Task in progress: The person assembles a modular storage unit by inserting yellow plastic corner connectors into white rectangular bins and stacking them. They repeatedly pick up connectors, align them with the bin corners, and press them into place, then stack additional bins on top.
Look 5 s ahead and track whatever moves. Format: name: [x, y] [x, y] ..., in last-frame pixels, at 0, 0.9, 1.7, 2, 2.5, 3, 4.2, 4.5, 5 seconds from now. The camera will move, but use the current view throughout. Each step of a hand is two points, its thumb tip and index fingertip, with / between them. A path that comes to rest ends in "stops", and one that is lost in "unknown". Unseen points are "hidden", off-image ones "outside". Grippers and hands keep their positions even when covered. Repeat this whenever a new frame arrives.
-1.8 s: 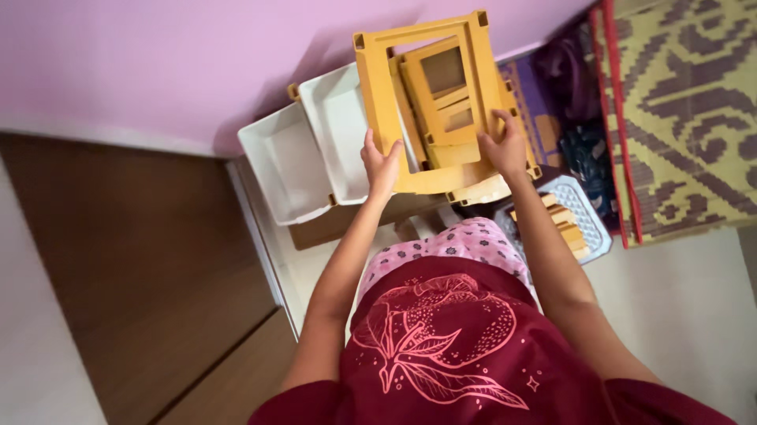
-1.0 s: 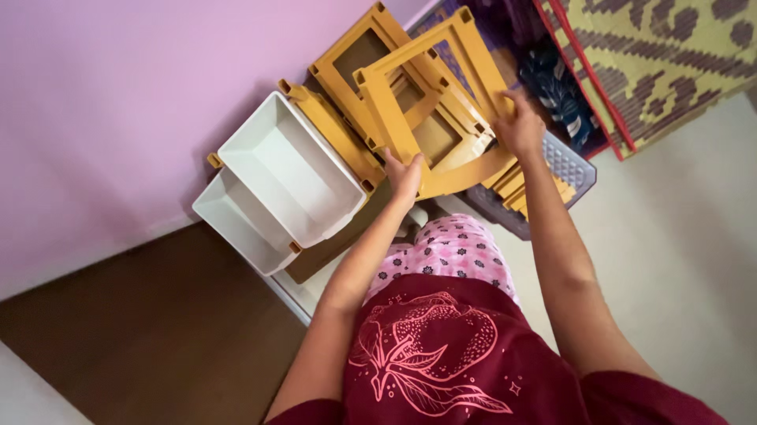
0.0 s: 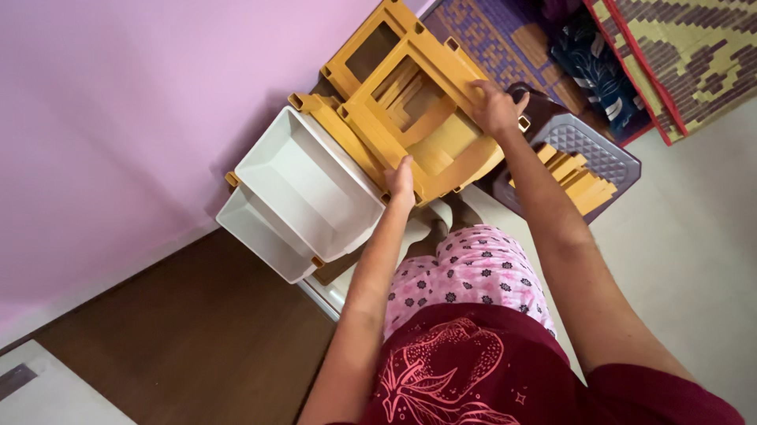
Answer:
yellow plastic rack frame: [422, 116] [413, 103] stops
white plastic bin: [310, 184] [310, 184] [310, 184] [310, 184] [317, 176] [325, 170] stops
left hand: [409, 156]/[403, 156] [397, 158]/[392, 159] [349, 185]/[351, 177] [363, 197]/[361, 188] [310, 249]/[302, 242] [316, 226]/[311, 224] [291, 212]/[308, 212] [288, 210]/[309, 214] [286, 206]/[307, 205]
right hand: [473, 109]/[472, 85] [443, 122]/[443, 98] [408, 174]/[399, 155] [405, 193]/[387, 179] [384, 185]/[376, 170] [375, 180]/[370, 165] [366, 166]/[366, 149] [362, 165]/[363, 149] [359, 162]/[359, 146]

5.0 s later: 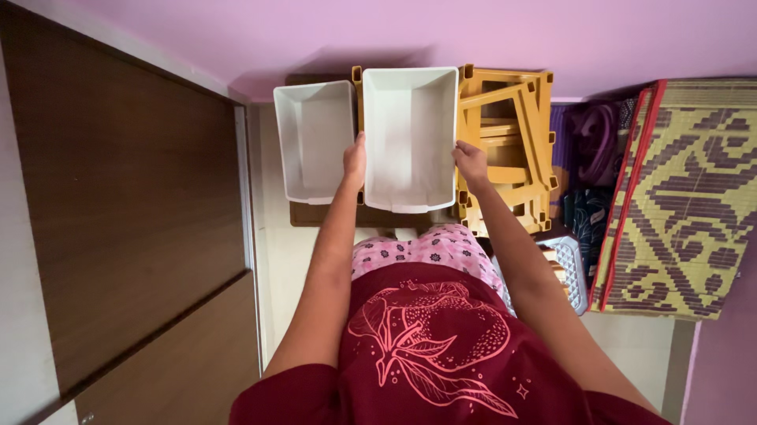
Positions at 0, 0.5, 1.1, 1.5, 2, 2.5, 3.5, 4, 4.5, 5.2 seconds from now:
white plastic bin: [409, 139] [410, 138] [411, 137] [412, 134] [415, 135] [412, 137] [413, 131] [399, 128] [372, 129] [317, 140]
left hand: [362, 131]/[372, 146] [361, 130]/[373, 137] [360, 127]/[372, 131] [358, 127]/[366, 127] [357, 129]/[366, 132] [353, 132]/[365, 133] [349, 135]/[366, 131] [331, 133]/[349, 130] [301, 142]/[320, 135] [245, 162]/[267, 152]
right hand: [453, 151]/[457, 141] [454, 149]/[457, 140] [458, 148]/[459, 138] [459, 148]/[458, 138] [464, 148]/[464, 135] [462, 151]/[462, 139] [465, 148]/[467, 131] [453, 147]/[454, 128] [427, 146]/[426, 127] [367, 151]/[362, 133]

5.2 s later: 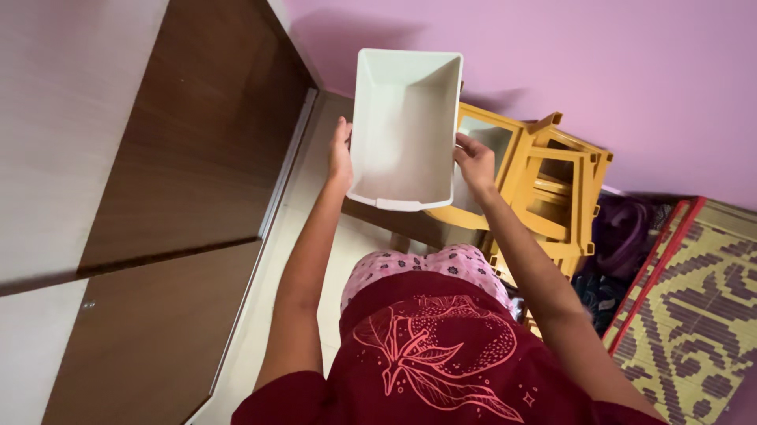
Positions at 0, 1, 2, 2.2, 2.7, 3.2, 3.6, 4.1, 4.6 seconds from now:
left hand: [340, 121]/[355, 124] [337, 115]/[352, 120] [345, 123]/[353, 126] [348, 123]/[354, 126] [366, 147]/[350, 135] [349, 160]/[347, 147] [350, 160]/[349, 147] [367, 171]/[342, 154] [372, 173]/[344, 154]
right hand: [455, 150]/[454, 134] [431, 151]/[434, 137] [424, 160]/[427, 147] [424, 162]/[429, 151] [423, 169]/[430, 156] [421, 171]/[420, 163] [419, 173]/[418, 173] [407, 171]/[409, 171] [405, 174]/[411, 176]

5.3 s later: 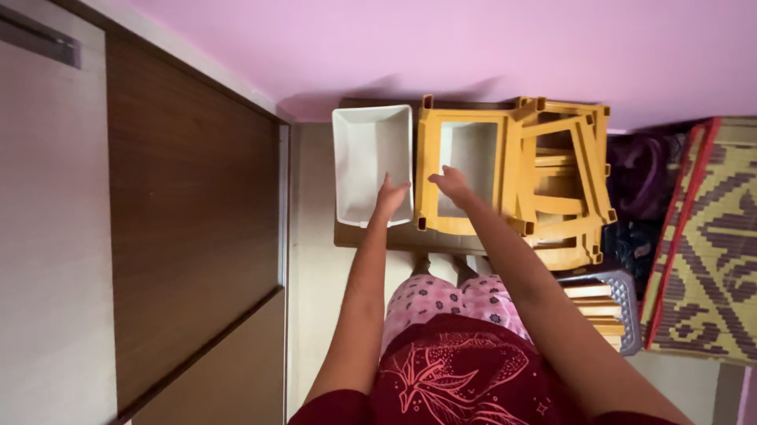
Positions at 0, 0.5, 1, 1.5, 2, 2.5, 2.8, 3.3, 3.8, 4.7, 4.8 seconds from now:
yellow corner connector post: [520, 226] [520, 226] [520, 226] [514, 229] [515, 224] [519, 225] [520, 226] [520, 228] [509, 213] [478, 208] [477, 211]
left hand: [410, 182]/[385, 170] [446, 193]/[434, 173] [490, 218]/[491, 195] [484, 241]/[498, 222] [476, 250]/[487, 228] [480, 245]/[484, 224] [480, 243]/[480, 226] [479, 247]/[479, 228] [491, 236]/[486, 224] [469, 193]/[469, 190] [468, 193]/[467, 189]
right hand: [429, 178]/[443, 167] [495, 187]/[505, 186] [524, 205]/[533, 193] [504, 227]/[513, 211] [510, 226]/[511, 218] [515, 227]/[514, 219] [513, 227]/[514, 218] [513, 231]/[515, 222] [514, 218]/[514, 208] [479, 221]/[479, 212] [476, 223]/[476, 215]

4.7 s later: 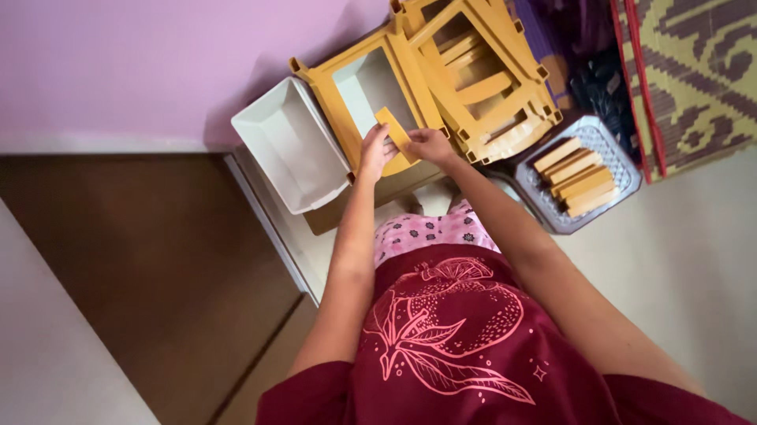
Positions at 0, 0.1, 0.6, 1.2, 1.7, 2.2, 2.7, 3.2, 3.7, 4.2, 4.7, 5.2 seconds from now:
yellow corner connector post: [397, 135] [398, 138] [473, 134] [577, 179] [583, 180] [574, 178] [578, 174] stops
left hand: [385, 125]/[388, 122] [384, 126]/[386, 122] [459, 131]/[461, 126] [575, 173]/[565, 175] [578, 172]/[570, 183] [574, 169]/[562, 176] [573, 168]/[561, 175] [565, 169]/[549, 168] [476, 158]/[467, 161] [342, 177]/[343, 169] [369, 188]/[358, 168] [371, 184]/[365, 166]
right hand: [408, 146]/[406, 137] [406, 149]/[405, 141] [473, 149]/[471, 143] [557, 194]/[557, 184] [556, 195]/[567, 182] [545, 192]/[561, 178] [553, 193]/[563, 182] [551, 205]/[553, 197] [518, 178]/[518, 169] [424, 144]/[420, 137] [386, 178]/[367, 157] [367, 189]/[356, 173]

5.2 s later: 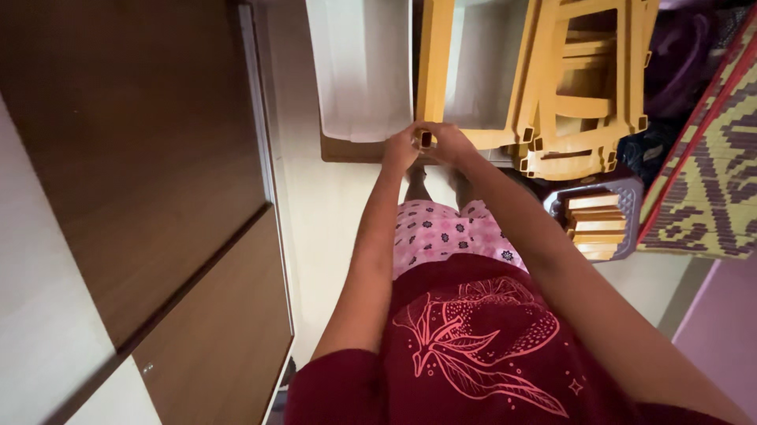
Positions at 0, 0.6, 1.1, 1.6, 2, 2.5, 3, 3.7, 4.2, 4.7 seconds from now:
yellow corner connector post: [425, 139] [428, 142] [434, 143] [432, 142] [424, 140] [454, 124] [474, 121] [527, 144] [599, 221] [593, 202]
left hand: [419, 142]/[423, 120] [418, 140]/[423, 123] [426, 142]/[428, 127] [422, 144]/[428, 123] [425, 146]/[419, 143] [416, 126]/[420, 117] [452, 105]/[458, 99] [518, 129]/[517, 121] [596, 204]/[591, 197] [600, 191]/[598, 184]
right hand: [421, 151]/[418, 127] [420, 156]/[419, 133] [425, 158]/[423, 131] [422, 156]/[425, 134] [417, 151]/[414, 130] [452, 123]/[457, 98] [474, 114]/[477, 103] [524, 143]/[532, 127] [594, 224]/[597, 215] [571, 249]/[573, 239]

